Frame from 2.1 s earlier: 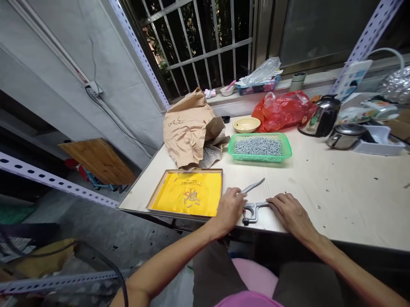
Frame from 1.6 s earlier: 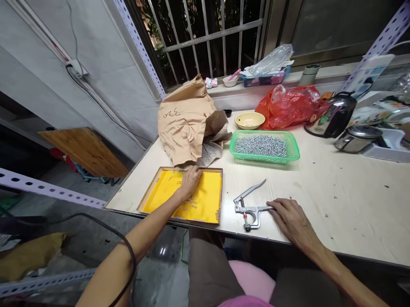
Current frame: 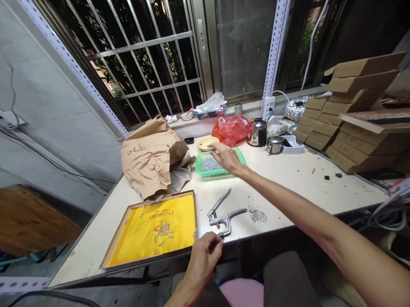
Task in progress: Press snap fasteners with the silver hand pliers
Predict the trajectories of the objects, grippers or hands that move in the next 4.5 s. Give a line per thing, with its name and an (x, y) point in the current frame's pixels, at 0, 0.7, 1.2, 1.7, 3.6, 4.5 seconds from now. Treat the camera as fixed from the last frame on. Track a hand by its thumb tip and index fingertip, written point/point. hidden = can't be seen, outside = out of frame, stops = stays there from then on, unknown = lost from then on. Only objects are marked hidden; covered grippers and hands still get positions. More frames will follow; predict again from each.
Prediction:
silver hand pliers: (224, 217) (226, 216) (226, 214) (229, 217) (229, 217) (238, 215)
small metal fastener: (222, 240) (223, 225) (224, 226) (222, 228) (222, 229) hidden
left hand: (221, 242)/(222, 249) (227, 223)/(223, 227) (228, 224)/(222, 231) (224, 229)/(222, 232) (226, 231)/(223, 234) (237, 224)/(236, 209)
right hand: (212, 153)/(209, 148) (246, 215)/(239, 211) (247, 213)/(244, 213) (251, 216)/(249, 219) (236, 214)/(234, 202) (243, 222)/(240, 210)

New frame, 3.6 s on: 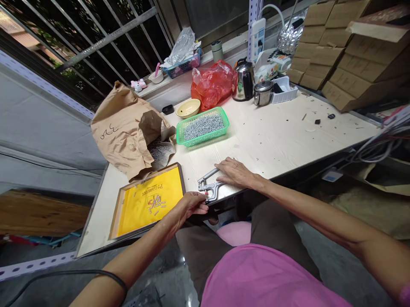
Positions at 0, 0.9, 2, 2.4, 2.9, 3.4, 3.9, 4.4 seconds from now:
silver hand pliers: (211, 184) (219, 180) (217, 181) (211, 189) (208, 189) (209, 187) (206, 185) (202, 181)
left hand: (210, 196)/(207, 199) (219, 188)/(217, 175) (224, 188)/(216, 179) (188, 198)/(191, 196) (165, 210)/(168, 207) (164, 203)/(165, 205) (168, 202)/(170, 207) (198, 214)/(200, 217)
right hand: (218, 179)/(216, 169) (226, 185)/(222, 175) (224, 186)/(220, 176) (228, 188)/(226, 181) (226, 185)/(223, 181) (227, 182)/(222, 179) (205, 201)/(207, 203) (202, 200)/(202, 202)

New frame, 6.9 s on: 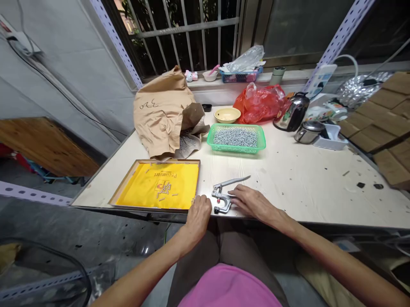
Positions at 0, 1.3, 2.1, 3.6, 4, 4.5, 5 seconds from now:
silver hand pliers: (225, 195) (230, 195) (228, 195) (229, 195) (229, 195) (241, 192) (239, 192)
left hand: (204, 208)/(209, 208) (227, 203)/(221, 208) unknown
right hand: (234, 198)/(229, 195) (243, 199)/(240, 200) (242, 198)/(238, 198) (241, 202)/(243, 183) (242, 201)/(245, 187) (245, 201)/(244, 188) (245, 196)/(247, 196)

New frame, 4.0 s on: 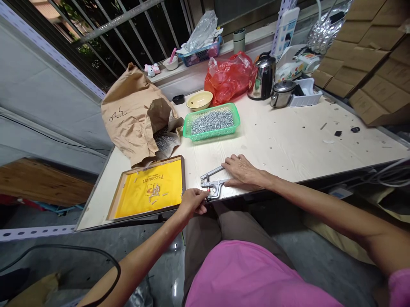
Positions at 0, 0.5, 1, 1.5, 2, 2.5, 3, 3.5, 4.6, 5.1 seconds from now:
silver hand pliers: (215, 182) (225, 176) (225, 176) (215, 180) (215, 180) (211, 187) (214, 187) (214, 186) (217, 182) (217, 181)
left hand: (209, 191)/(207, 197) (225, 183)/(224, 170) (225, 179)/(223, 180) (232, 193)/(232, 181) (223, 210)/(225, 199) (158, 202)/(162, 199) (164, 198)/(168, 200) (148, 187)/(150, 185) (215, 189)/(211, 197) (219, 191)/(212, 198)
right hand: (225, 184)/(226, 171) (228, 183)/(225, 172) (227, 179)/(230, 178) (227, 172)/(226, 168) (210, 191)/(209, 192) (196, 187)/(195, 188) (200, 129)/(200, 118) (225, 189)/(223, 185) (230, 180)/(229, 181) (227, 182)/(222, 167)

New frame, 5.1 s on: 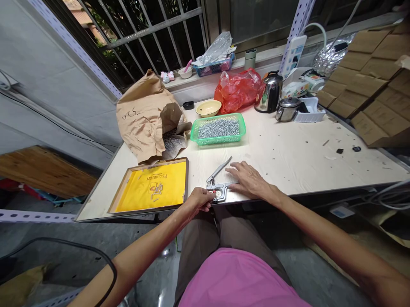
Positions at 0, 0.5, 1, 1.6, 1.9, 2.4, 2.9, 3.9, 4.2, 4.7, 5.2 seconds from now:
silver hand pliers: (219, 185) (219, 185) (218, 185) (227, 179) (230, 179) (229, 177) (221, 183) (218, 185) (218, 188) (218, 188) (220, 185)
left hand: (220, 194)/(213, 201) (218, 194)/(213, 201) (218, 193)/(212, 200) (226, 186)/(227, 174) (230, 188)/(230, 174) (231, 183)/(227, 182) (237, 195)/(238, 187) (182, 200)/(182, 200) (181, 198)/(183, 197) (173, 195)/(175, 195) (213, 189)/(213, 190)
right hand: (229, 187)/(226, 172) (230, 189)/(225, 169) (230, 188)/(226, 173) (230, 186)/(230, 177) (235, 188)/(232, 175) (233, 182)/(234, 182) (236, 171)/(235, 171) (211, 194)/(214, 195) (202, 163)/(203, 163) (218, 169)/(216, 164) (234, 188)/(233, 187)

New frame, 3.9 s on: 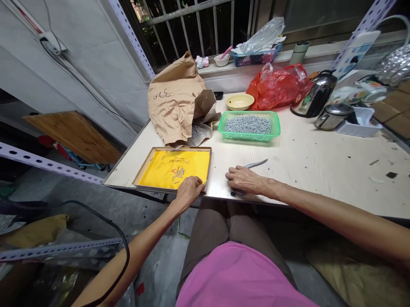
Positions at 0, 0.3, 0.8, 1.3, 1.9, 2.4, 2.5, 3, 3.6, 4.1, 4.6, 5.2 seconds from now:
silver hand pliers: (242, 179) (242, 182) (242, 182) (243, 180) (244, 177) (244, 180) (243, 180) (243, 179) (256, 177) (257, 179) (240, 180) (239, 178)
left hand: (202, 185)/(201, 186) (200, 184)/(202, 183) (193, 179)/(194, 180) (236, 182)/(235, 183) (234, 184)/(231, 184) (235, 188)/(230, 185) (235, 188)/(230, 186) (234, 185)/(230, 186) (251, 186)/(256, 169) (255, 184)/(252, 182) (263, 202)/(265, 192) (236, 207)/(239, 204)
right hand: (232, 186)/(235, 188) (232, 153)/(231, 154) (246, 163)/(243, 158) (258, 185)/(255, 184) (260, 186)/(255, 185) (255, 190)/(253, 162) (254, 190)/(250, 161) (255, 185)/(252, 170) (259, 189)/(257, 172) (260, 184)/(260, 184) (261, 174)/(262, 174) (226, 189)/(227, 191)

